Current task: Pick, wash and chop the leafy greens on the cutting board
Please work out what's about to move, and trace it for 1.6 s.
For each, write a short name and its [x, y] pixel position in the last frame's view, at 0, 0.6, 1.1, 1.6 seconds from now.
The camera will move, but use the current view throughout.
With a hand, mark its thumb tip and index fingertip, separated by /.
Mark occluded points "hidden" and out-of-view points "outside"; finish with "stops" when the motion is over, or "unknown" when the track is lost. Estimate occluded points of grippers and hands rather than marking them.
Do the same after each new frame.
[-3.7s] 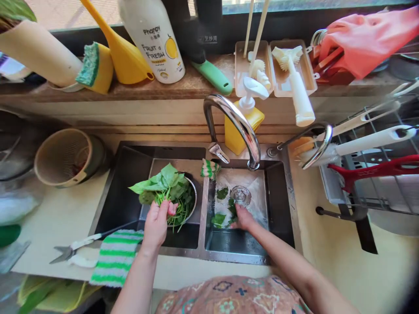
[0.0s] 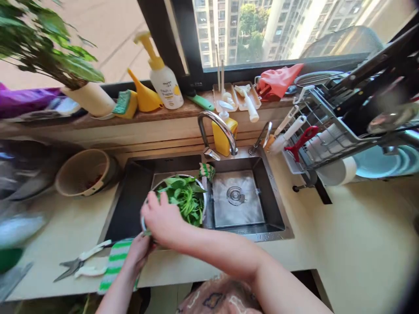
bunch of leafy greens: [183, 197] [176, 213] [180, 221] [188, 231]
round metal colander: [174, 208] [174, 216] [179, 224] [187, 235]
left hand: [160, 231]/[155, 233] [163, 241]/[158, 240] [166, 250]/[161, 250] [173, 263]/[170, 264]
right hand: [151, 217]/[150, 212] [235, 194]/[237, 190] [236, 199]/[239, 197] [236, 197]/[236, 198]

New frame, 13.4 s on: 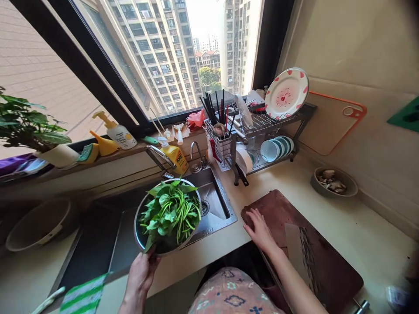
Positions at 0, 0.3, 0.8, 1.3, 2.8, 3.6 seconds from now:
bunch of leafy greens: [170, 212] [186, 212] [197, 202] [205, 204] [213, 211] [211, 215]
round metal colander: [168, 217] [184, 215] [196, 204] [203, 204] [208, 212] [207, 215]
left hand: [156, 246]/[153, 247] [171, 239]/[167, 241] [186, 227]/[183, 226] [193, 226]/[190, 223] [207, 231]/[224, 200] [210, 213]/[216, 200]
right hand: [247, 225]/[246, 214] [260, 247]/[257, 241] [274, 263]/[270, 257] [240, 243]/[243, 232] [229, 229]/[235, 209] [227, 230]/[234, 209]

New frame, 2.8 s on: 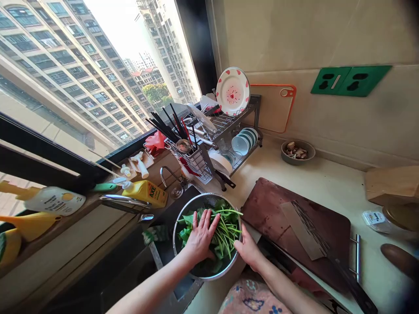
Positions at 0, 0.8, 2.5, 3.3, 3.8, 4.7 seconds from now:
bunch of leafy greens: [213, 230] [214, 235] [273, 198] [266, 208] stops
round metal colander: [208, 236] [208, 241] [327, 227] [367, 213] [306, 192] [333, 202]
single green stem: hidden hidden [338, 251] [370, 236] [352, 231] [328, 223]
left hand: [216, 256]/[219, 215] [211, 234]/[211, 217] [279, 202]/[284, 188] [284, 219]/[287, 188] [310, 209]/[310, 187] [307, 190]/[306, 188]
right hand: [236, 242]/[234, 217] [235, 244]/[233, 218] [370, 260]/[369, 240] outside [348, 226]/[356, 203] [378, 242]/[387, 228]

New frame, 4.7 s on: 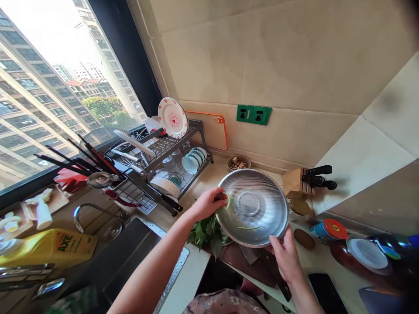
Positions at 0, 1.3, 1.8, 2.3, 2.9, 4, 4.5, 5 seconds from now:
bunch of leafy greens: [207, 231] [207, 231] [207, 231] [207, 231] [216, 223] stops
round metal colander: [252, 208] [250, 201] [195, 230] [147, 257] stops
cleaver with dark handle: [255, 255] [255, 255] [255, 255] [255, 255] [251, 244] [269, 258] [268, 259] [262, 237]
single green stem: [249, 228] [117, 238] hidden hidden hidden hidden hidden hidden
left hand: [227, 203]/[227, 202] [116, 254]/[123, 247] unknown
right hand: [275, 234]/[281, 220] [256, 237]/[259, 224] unknown

